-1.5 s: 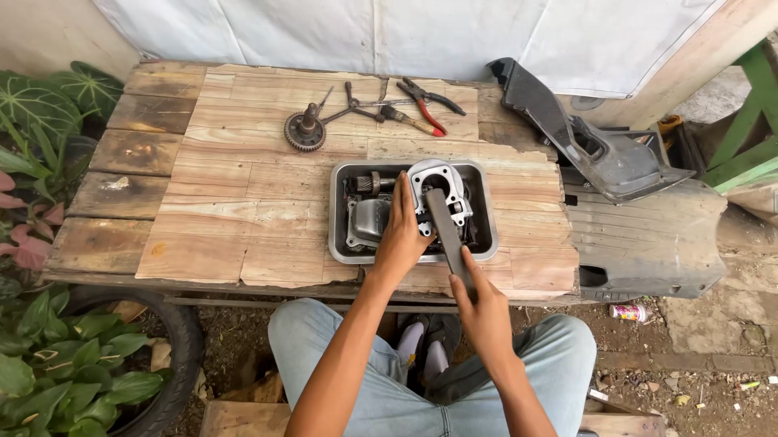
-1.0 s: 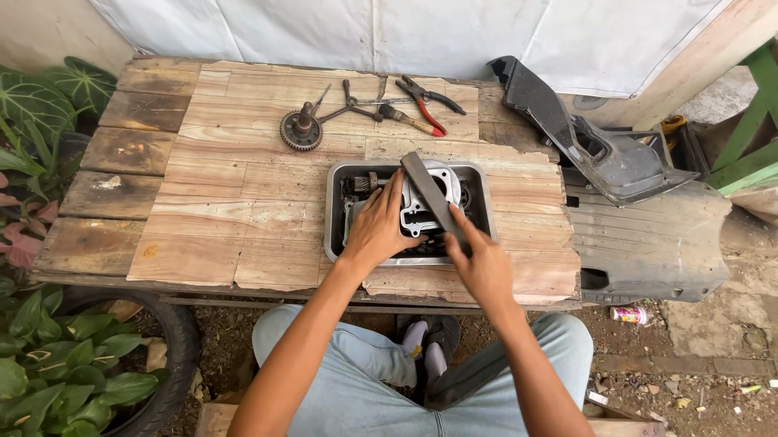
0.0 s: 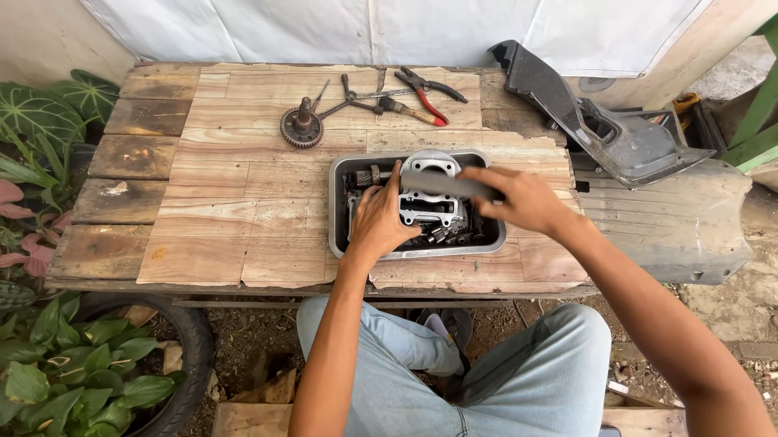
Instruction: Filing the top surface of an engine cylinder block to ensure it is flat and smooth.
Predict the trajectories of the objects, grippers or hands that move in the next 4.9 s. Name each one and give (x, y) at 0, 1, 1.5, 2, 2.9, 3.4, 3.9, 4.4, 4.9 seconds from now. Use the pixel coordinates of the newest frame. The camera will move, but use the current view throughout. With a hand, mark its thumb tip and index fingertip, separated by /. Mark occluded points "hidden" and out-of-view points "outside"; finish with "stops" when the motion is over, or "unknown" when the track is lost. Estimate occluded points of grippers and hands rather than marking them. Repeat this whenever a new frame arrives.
flat gray abrasive file: (450, 186) (455, 170) (460, 171) (456, 176) (461, 167) (461, 172) (443, 218) (438, 201) (472, 163)
left hand: (416, 226)/(396, 161) (417, 225)/(398, 163) (417, 226)/(399, 163) (418, 224)/(399, 163) (417, 227)/(399, 162) (429, 226)/(399, 167) stops
right hand: (478, 204)/(462, 171) (475, 195)/(460, 164) (481, 193)/(468, 165) (474, 198)/(461, 170) (482, 187)/(470, 156) (474, 201)/(469, 166) (432, 246)/(446, 221) (435, 230)/(444, 205) (459, 189)/(472, 179)

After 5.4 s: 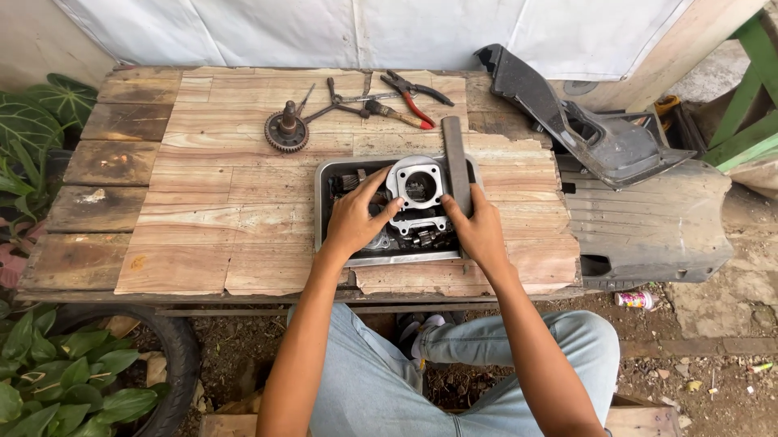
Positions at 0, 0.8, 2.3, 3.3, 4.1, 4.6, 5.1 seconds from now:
flat gray abrasive file: (457, 166) (468, 177) (452, 167) (445, 164) (420, 169) (421, 178) (430, 171)
left hand: (402, 201)/(392, 167) (394, 196)/(393, 169) (401, 179)/(392, 154) (427, 214)/(385, 145) (424, 225)/(384, 148) stops
right hand: (440, 200)/(454, 194) (452, 198)/(463, 210) (432, 210)/(446, 201) (435, 195)/(466, 160) (429, 205)/(435, 172) (429, 211)/(435, 178) (433, 208)/(442, 173)

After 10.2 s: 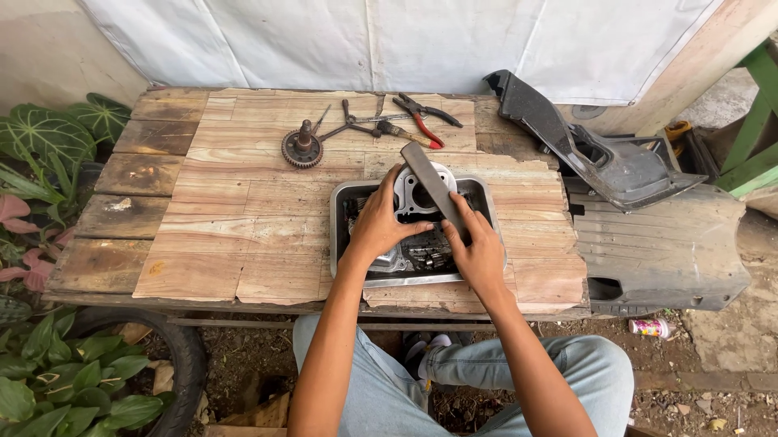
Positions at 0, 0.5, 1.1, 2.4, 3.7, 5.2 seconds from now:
left hand: (434, 226)/(397, 168) (434, 226)/(396, 166) (434, 225)/(397, 166) (430, 225)/(396, 168) (421, 204)/(397, 165) (421, 207)/(398, 168)

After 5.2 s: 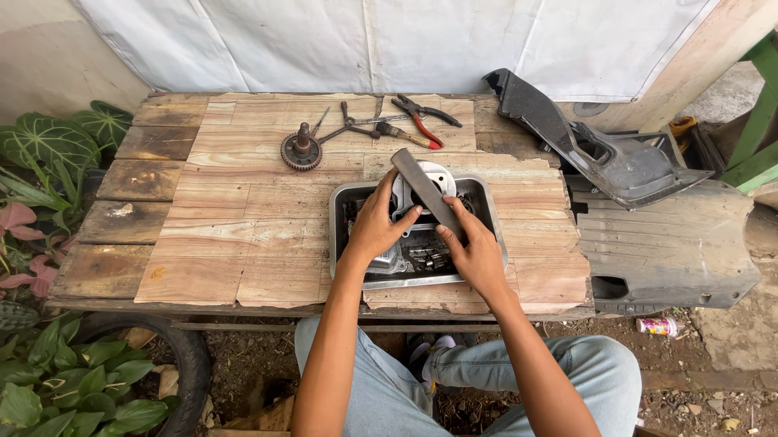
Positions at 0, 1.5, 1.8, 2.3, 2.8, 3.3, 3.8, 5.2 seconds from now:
flat gray abrasive file: (429, 195) (444, 188) (441, 190) (451, 185) (439, 188) (434, 192) (429, 195) (442, 188)
right hand: (437, 228)/(444, 195) (445, 222)/(455, 189) (442, 222)/(451, 190) (448, 220)/(462, 187) (441, 224)/(452, 190) (438, 225)/(446, 191) (436, 229)/(443, 195) (444, 222)/(453, 189)

